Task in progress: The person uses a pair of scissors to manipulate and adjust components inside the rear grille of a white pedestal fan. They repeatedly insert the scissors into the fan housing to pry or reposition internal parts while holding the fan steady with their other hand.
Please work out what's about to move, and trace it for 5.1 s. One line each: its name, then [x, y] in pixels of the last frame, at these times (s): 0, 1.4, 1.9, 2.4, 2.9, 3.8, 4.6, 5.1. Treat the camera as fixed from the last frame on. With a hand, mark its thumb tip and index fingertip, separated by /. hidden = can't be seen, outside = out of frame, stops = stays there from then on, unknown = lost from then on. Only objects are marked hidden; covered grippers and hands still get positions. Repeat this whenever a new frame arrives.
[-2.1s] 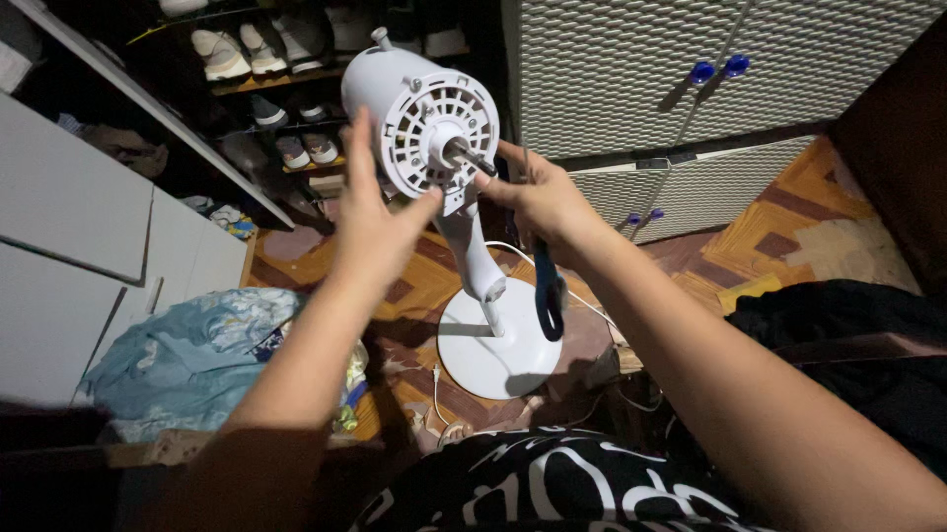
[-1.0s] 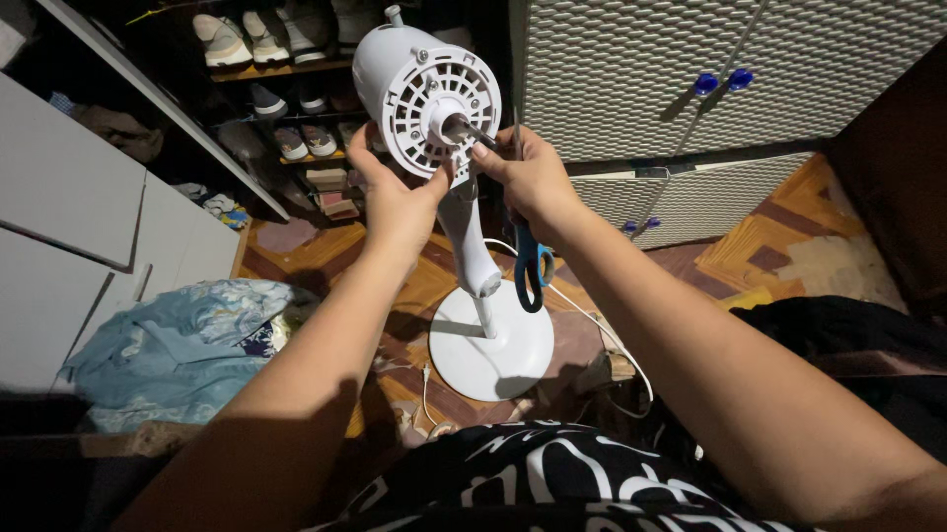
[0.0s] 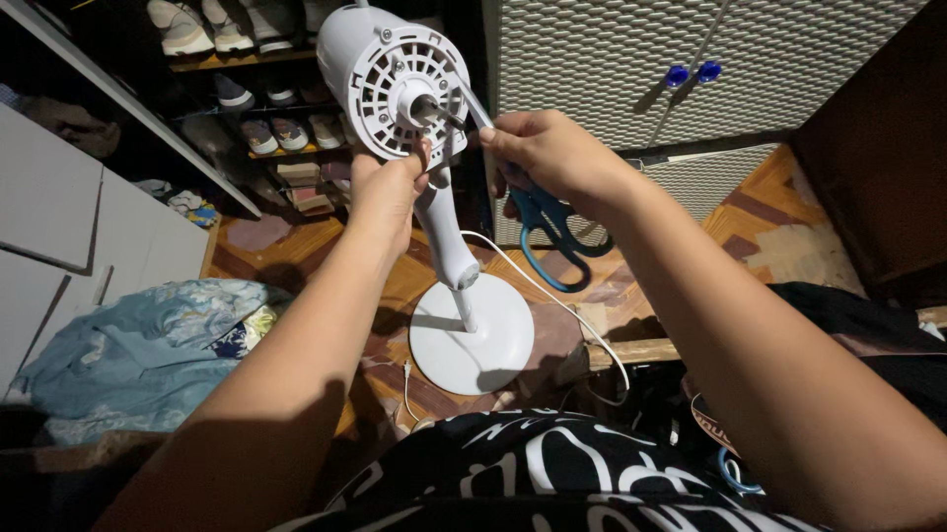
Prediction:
blue-handled scissors: [530, 199] [520, 162] [527, 183] [513, 189] [562, 184] [513, 130] [514, 156] [513, 153]
white pedestal fan: [432, 180] [438, 166] [439, 176] [421, 183] [413, 180] [405, 182] [410, 174] [411, 171]
left hand: [426, 147]/[427, 140] [398, 109]/[351, 54] [395, 108]/outside [385, 125]/[335, 11] [383, 130]/[357, 17] [389, 129]/[365, 20] [396, 102]/[359, 10] [400, 91]/[366, 7]
right hand: [483, 132]/[483, 167] [462, 69]/[470, 71] [478, 90]/[480, 93] [462, 97]/[467, 97] [497, 50]/[492, 80] [425, 61]/[456, 45] [460, 89]/[464, 81] [455, 83]/[461, 75]

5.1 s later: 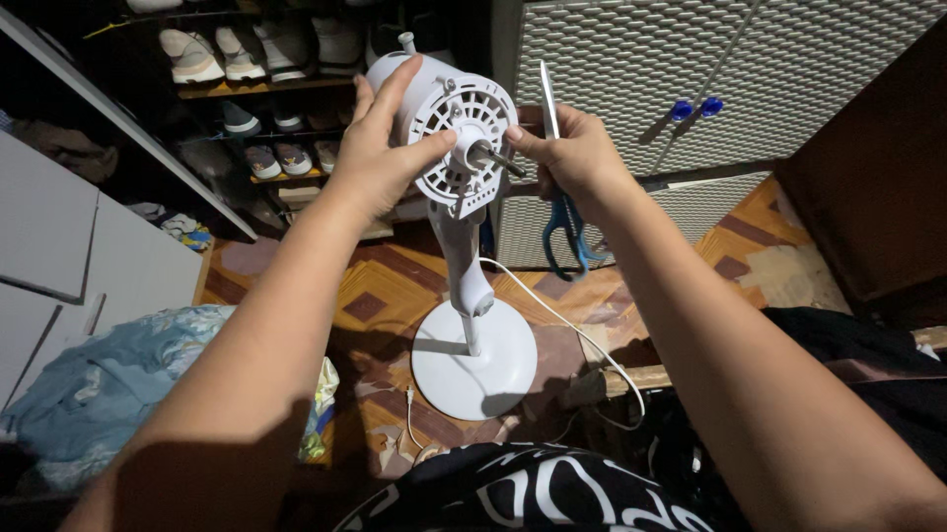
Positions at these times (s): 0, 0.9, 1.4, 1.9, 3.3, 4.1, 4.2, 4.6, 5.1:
blue-handled scissors: [561, 199] [611, 186] [632, 192] [627, 165] [585, 192] [596, 179] [586, 184] [583, 179] [617, 185]
white pedestal fan: [456, 217] [455, 228] [457, 230] [447, 230] [407, 231] [413, 226] stops
left hand: [450, 139]/[415, 55] [453, 109]/[461, 86] [455, 111]/[462, 83] [450, 107]/[461, 86] [431, 121]/[430, 89] [432, 101]/[438, 84] stops
right hand: [505, 131]/[507, 121] [487, 126]/[479, 102] [499, 127]/[481, 116] [480, 147]/[508, 139] [459, 132]/[459, 127] [457, 122]/[466, 113] [464, 120]/[469, 119] [451, 127]/[454, 124] [470, 111]/[475, 108]

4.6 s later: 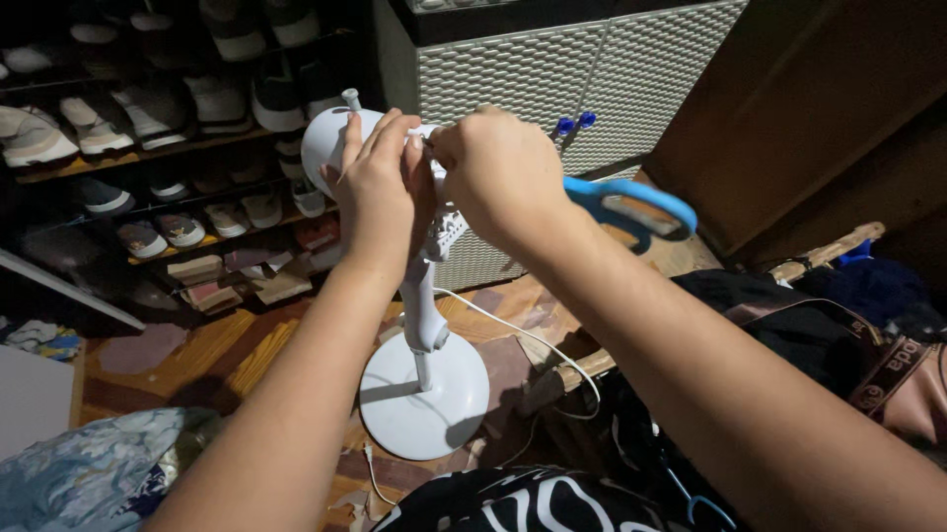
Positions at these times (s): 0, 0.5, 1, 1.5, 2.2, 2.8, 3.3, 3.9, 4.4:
blue-handled scissors: [577, 192] [604, 194] [574, 196] [594, 210] [579, 177] [583, 171] [627, 204] [572, 190] [599, 226]
white pedestal fan: [419, 262] [419, 260] [421, 267] [424, 261] [421, 266] [426, 264] [421, 266] [413, 258] [398, 252]
right hand: [446, 161]/[446, 158] [458, 144]/[459, 140] [442, 162]/[430, 136] [449, 152]/[451, 146] [454, 172]/[458, 161] [455, 180]/[461, 159] [466, 133]/[482, 145] [444, 171]/[448, 153] [452, 154]/[454, 134]

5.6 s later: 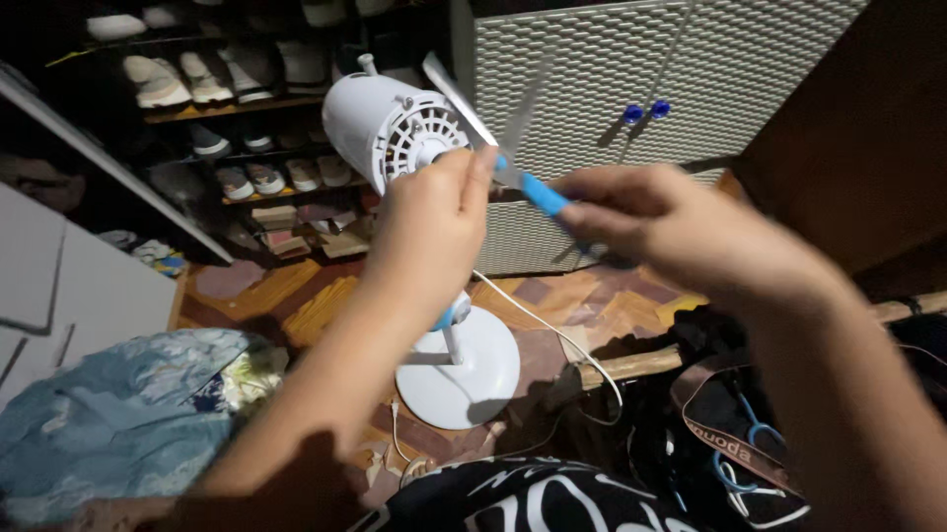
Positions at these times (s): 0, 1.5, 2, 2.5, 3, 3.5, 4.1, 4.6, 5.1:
blue-handled scissors: [511, 177] [484, 138] [485, 136] [536, 133] [522, 161] [489, 113] [560, 95] [554, 91] [545, 94]
white pedestal fan: [422, 185] [431, 216] [430, 211] [423, 218] [429, 216] [427, 211] [417, 208] stops
left hand: [499, 153]/[481, 193] [428, 106]/[420, 82] [426, 100]/[422, 81] [423, 93]/[418, 79] [431, 90]/[427, 79] [437, 87]/[432, 68] [457, 89]/[444, 43] [460, 90]/[461, 90] [453, 88]/[451, 86]
right hand: [561, 215]/[544, 201] [470, 159]/[490, 116] [474, 157]/[492, 127] [467, 108]/[493, 154] [463, 110]/[470, 154] [522, 110]/[516, 101] [514, 108]/[516, 92] [518, 102]/[509, 68] [525, 163]/[528, 139]

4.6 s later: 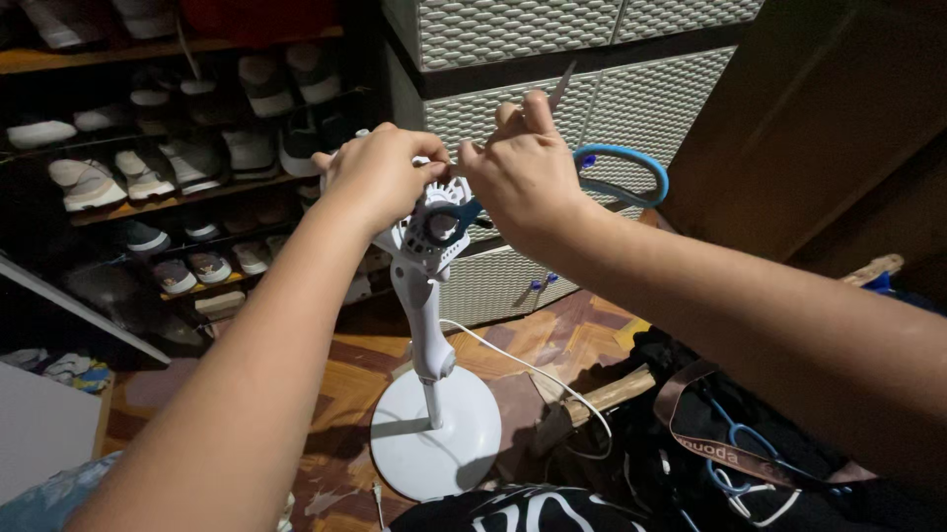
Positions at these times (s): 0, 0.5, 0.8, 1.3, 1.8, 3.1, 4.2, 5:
blue-handled scissors: [525, 163] [517, 166] [518, 161] [503, 98] [497, 89] [571, 180] [540, 161] [545, 200]
white pedestal fan: [419, 284] [417, 283] [419, 281] [428, 281] [422, 278] [433, 277] stops
left hand: [443, 170]/[441, 168] [436, 168]/[433, 167] [435, 165]/[432, 161] [421, 161]/[404, 116] [421, 162]/[410, 127] [428, 159]/[426, 152] [425, 169]/[421, 146] [431, 174]/[427, 143]
right hand: [495, 175]/[483, 148] [516, 228]/[516, 207] [486, 154]/[481, 183] [473, 128]/[484, 134] [471, 125]/[476, 116] [503, 175]/[493, 163] [505, 165]/[500, 161] [494, 204]/[478, 187]

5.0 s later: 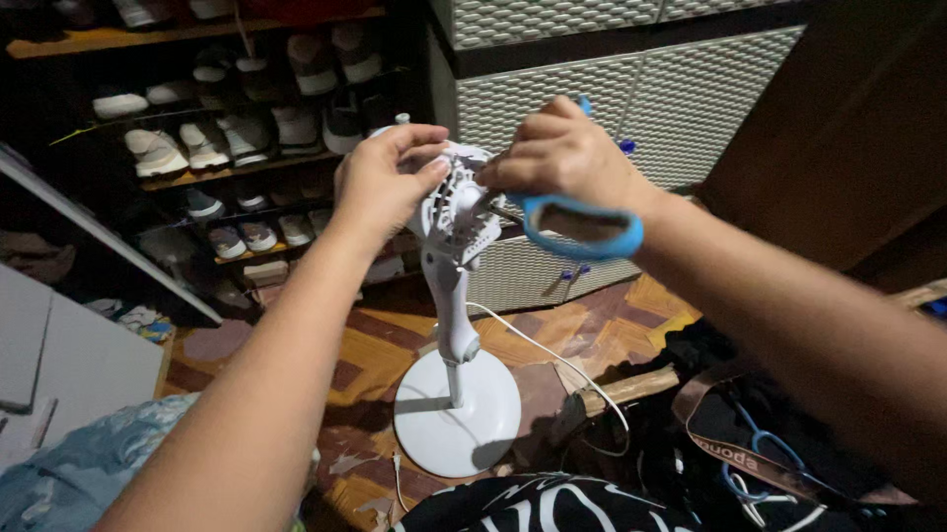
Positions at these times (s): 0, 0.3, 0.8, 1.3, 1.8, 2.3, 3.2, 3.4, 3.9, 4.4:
blue-handled scissors: [555, 199] [570, 175] [558, 154] [553, 159] [548, 209] [619, 157] [583, 250] [570, 248] [549, 243] [547, 249]
white pedestal fan: [447, 269] [443, 267] [446, 272] [449, 271] [445, 273] [447, 268] [461, 263] stops
left hand: [445, 168]/[442, 136] [440, 165]/[434, 129] [442, 170]/[437, 136] [443, 167]/[442, 140] [441, 161]/[432, 141] [439, 157]/[435, 143] [453, 186]/[431, 127] [448, 182]/[433, 131] stops
right hand: [502, 201]/[486, 184] [509, 177]/[492, 162] [527, 152]/[520, 152] [492, 164]/[491, 153] [526, 215]/[497, 203] [578, 152]/[579, 143] [548, 244]/[548, 242] [536, 242]/[536, 243] [512, 232]/[515, 236] [513, 243]/[509, 235]

